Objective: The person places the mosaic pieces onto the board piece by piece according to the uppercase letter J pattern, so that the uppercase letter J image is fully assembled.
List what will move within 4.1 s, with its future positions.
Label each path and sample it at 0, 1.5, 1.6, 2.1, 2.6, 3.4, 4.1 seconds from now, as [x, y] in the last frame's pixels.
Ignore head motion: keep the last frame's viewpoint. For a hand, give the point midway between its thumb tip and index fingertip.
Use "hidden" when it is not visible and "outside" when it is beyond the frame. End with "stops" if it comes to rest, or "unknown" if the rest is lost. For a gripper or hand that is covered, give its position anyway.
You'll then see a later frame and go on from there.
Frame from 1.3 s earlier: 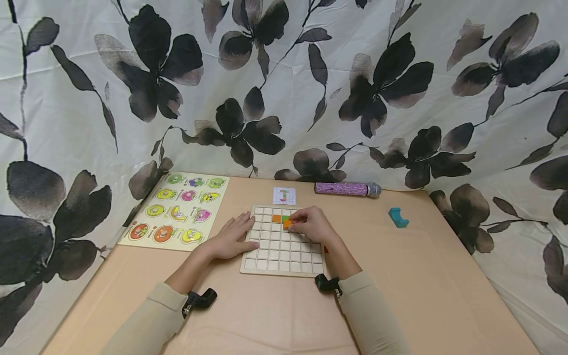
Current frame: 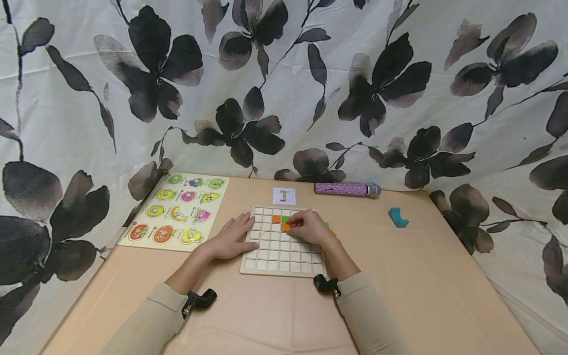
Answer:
right hand: [285, 230] [291, 217] [294, 215] [305, 210] [315, 210] [321, 219] [321, 224]

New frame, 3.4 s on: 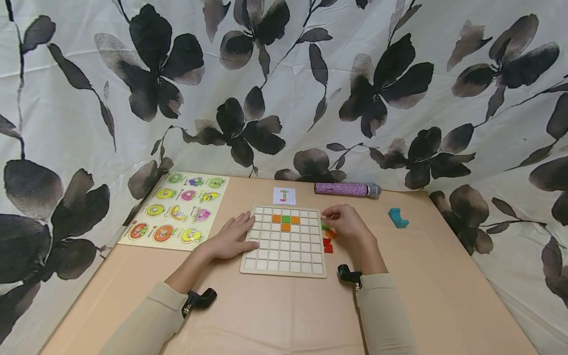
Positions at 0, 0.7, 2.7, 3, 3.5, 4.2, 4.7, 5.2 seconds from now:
green square mosaic tile: [326, 227] [324, 226] [324, 219] [320, 215] [314, 215] [301, 217] [294, 222] [290, 227]
right hand: [321, 219] [321, 224] [322, 216] [320, 215] [314, 216] [302, 220] [294, 224] [290, 229]

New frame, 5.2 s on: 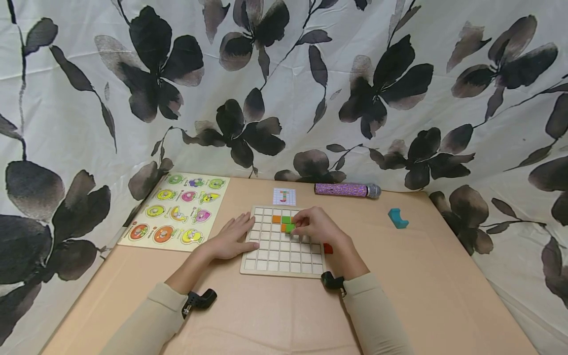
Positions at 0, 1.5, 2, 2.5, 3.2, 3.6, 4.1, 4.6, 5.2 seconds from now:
right hand: [290, 230] [284, 240] [284, 241] [284, 240] [295, 225] [300, 223] [311, 221] [322, 222] [329, 230]

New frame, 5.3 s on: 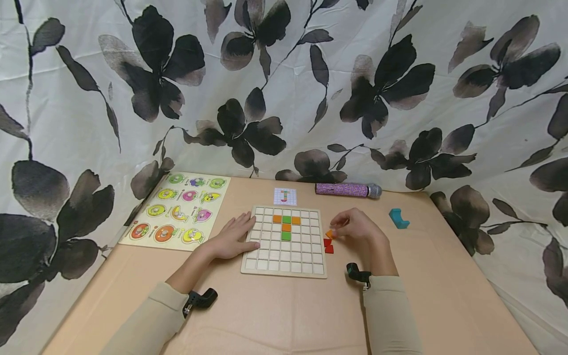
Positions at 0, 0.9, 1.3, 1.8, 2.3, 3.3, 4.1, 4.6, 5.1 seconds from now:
orange square mosaic tile: [331, 234] [330, 234] [331, 234] [331, 234] [329, 229] [320, 224] [307, 227] [300, 231] [293, 236]
right hand: [331, 231] [330, 235] [330, 235] [331, 233] [330, 228] [320, 225] [307, 229] [300, 234] [293, 239]

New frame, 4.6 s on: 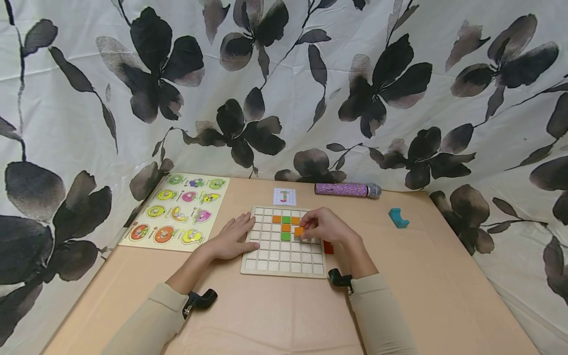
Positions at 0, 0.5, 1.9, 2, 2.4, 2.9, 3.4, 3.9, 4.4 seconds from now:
orange square mosaic tile: [299, 231] [293, 236] [285, 244] stops
right hand: [299, 234] [293, 240] [285, 248] [285, 248] [285, 248] [285, 248] [285, 239] [298, 225] [309, 222]

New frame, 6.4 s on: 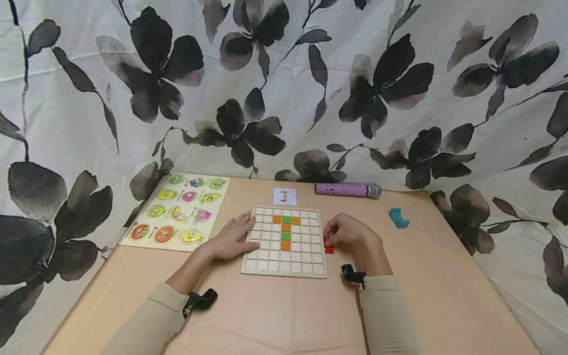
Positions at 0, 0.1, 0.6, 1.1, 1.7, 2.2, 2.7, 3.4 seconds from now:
red mosaic tile: [327, 242] [327, 242] [327, 242] [326, 242] [326, 239] [322, 236] [316, 231] [304, 234]
right hand: [324, 243] [324, 243] [325, 244] [324, 243] [324, 240] [323, 235] [316, 229] [302, 233]

